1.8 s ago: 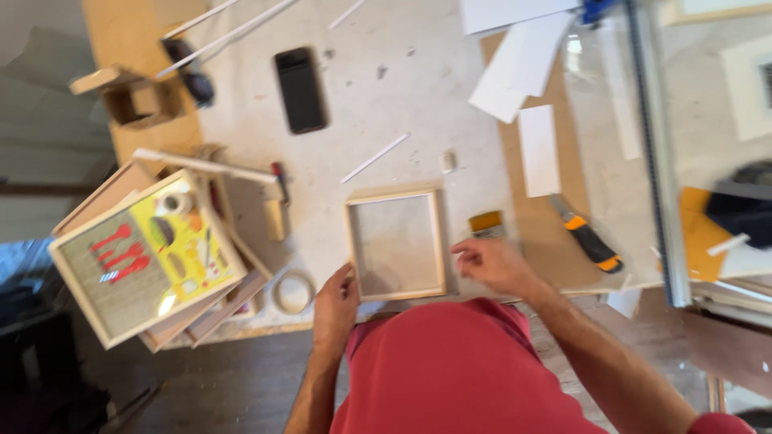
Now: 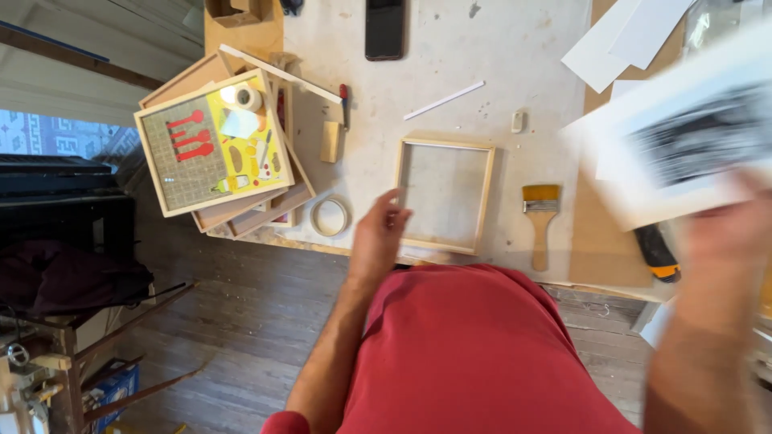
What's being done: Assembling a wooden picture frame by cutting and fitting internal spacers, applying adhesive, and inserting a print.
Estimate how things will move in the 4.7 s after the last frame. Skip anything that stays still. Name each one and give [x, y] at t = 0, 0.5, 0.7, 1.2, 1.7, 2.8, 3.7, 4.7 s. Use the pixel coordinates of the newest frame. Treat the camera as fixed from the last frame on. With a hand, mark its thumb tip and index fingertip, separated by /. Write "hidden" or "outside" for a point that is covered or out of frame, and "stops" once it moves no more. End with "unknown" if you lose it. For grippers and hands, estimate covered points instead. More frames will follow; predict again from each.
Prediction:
black-and-white PRENDELO print on white mat: [688, 135] [419, 226] [412, 240] [488, 235] [472, 244] [415, 209] [471, 206] [467, 211]
left hand: [409, 213]/[397, 192] [403, 237]/[398, 209] [401, 252]/[397, 221] [451, 422]/[464, 391] [449, 415]/[457, 387] [386, 206]/[387, 188] [443, 390]/[431, 375] [445, 395]/[439, 381]
right hand: [684, 138]/[728, 78] [430, 242]/[465, 201] [457, 229]/[484, 199] [495, 218]/[449, 206] [491, 216]/[444, 200] [474, 224]/[484, 199] [471, 177]/[431, 183] [462, 183]/[426, 187]

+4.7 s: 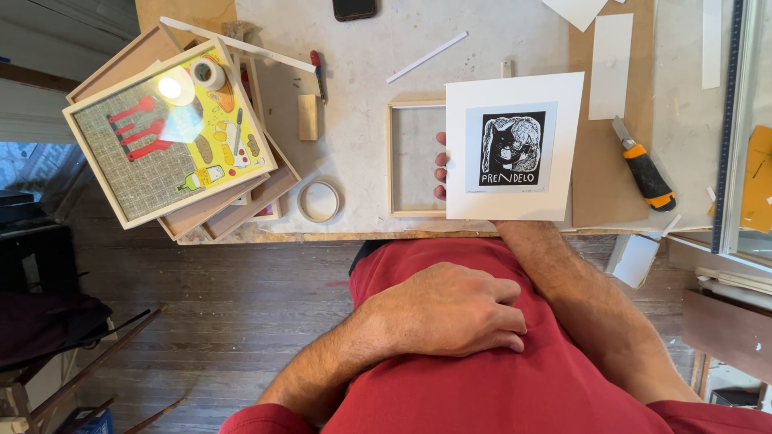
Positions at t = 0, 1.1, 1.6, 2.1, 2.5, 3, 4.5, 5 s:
black-and-white PRENDELO print on white mat: [511, 148] [456, 157] [445, 167] [439, 160] stops
left hand: [522, 346]/[504, 335] [426, 181]/[415, 149] [399, 166]/[390, 150] [394, 159]/[387, 144] [395, 157]/[388, 144] [393, 170]/[384, 150] [397, 198]/[395, 141] [402, 174]/[395, 117]
right hand: [481, 130]/[441, 140] [486, 133]/[493, 123] [487, 175]/[496, 149] [479, 174]/[488, 148] [480, 171]/[490, 147] [479, 169]/[489, 146] [475, 171]/[480, 115] [469, 167]/[483, 110]

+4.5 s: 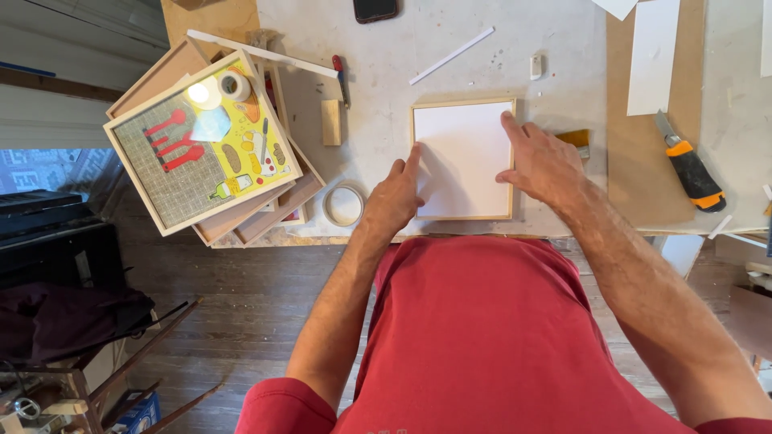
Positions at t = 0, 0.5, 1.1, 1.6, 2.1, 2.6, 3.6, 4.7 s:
white backing board: hidden hidden hidden hidden hidden hidden [474, 113] [469, 188]
left hand: [419, 204]/[417, 146] [425, 179]/[417, 121] [428, 156]/[416, 115] [420, 215]/[415, 166] [423, 214]/[400, 163] [428, 215]/[404, 163] [401, 161]/[407, 148] [409, 192]/[398, 176]
right hand: [501, 175]/[506, 117] [494, 172]/[509, 112] [494, 151]/[507, 109] [501, 215]/[498, 166] [502, 211]/[512, 155] outside [521, 167]/[520, 162] [524, 183]/[539, 168]

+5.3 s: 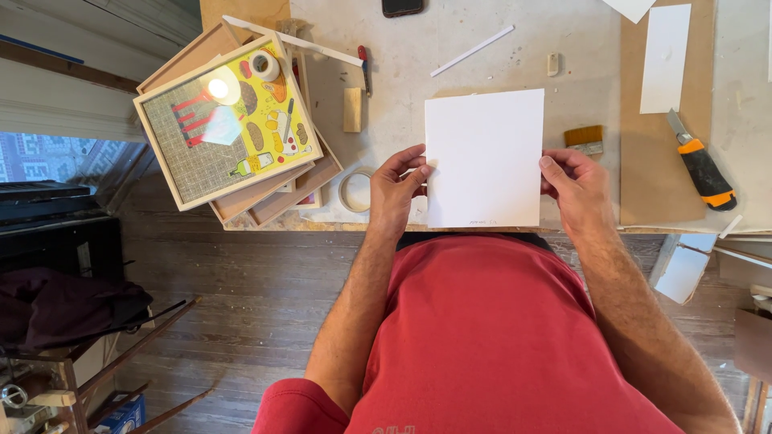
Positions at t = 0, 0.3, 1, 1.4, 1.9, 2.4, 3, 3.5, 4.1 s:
white backing board: [484, 159] [488, 153] [471, 150] [482, 153] [481, 149] [481, 149] [480, 143] [483, 149] [493, 148]
left hand: [427, 167]/[420, 148] [430, 165]/[425, 151] [432, 166]/[433, 156] [433, 186]/[429, 167] [433, 182]/[430, 160] [435, 186]/[435, 154] [436, 189]/[430, 120] [433, 171]/[428, 162] [447, 177]/[437, 157]
right hand: [543, 160]/[544, 154] [545, 160]/[546, 153] [507, 189]/[511, 176] [509, 197]/[539, 161] [512, 189]/[527, 155] [513, 187]/[523, 141] [516, 193]/[516, 126] [468, 206]/[485, 162] [503, 189]/[524, 160]

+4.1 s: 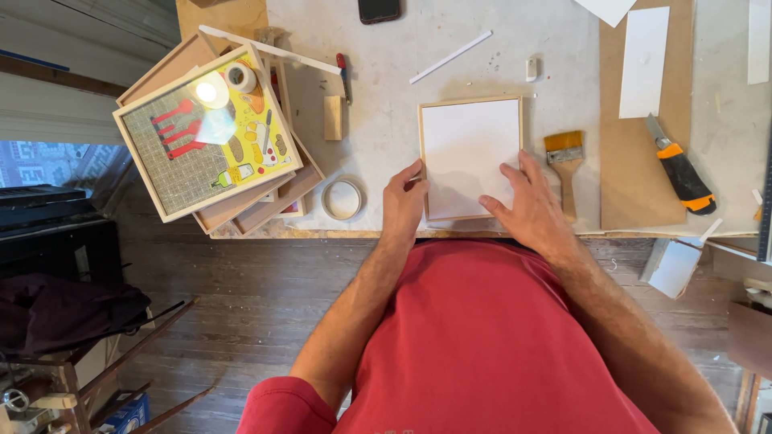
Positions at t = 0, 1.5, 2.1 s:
right hand: [482, 199]/[503, 168] [527, 168]/[521, 160] [523, 173]/[521, 157]

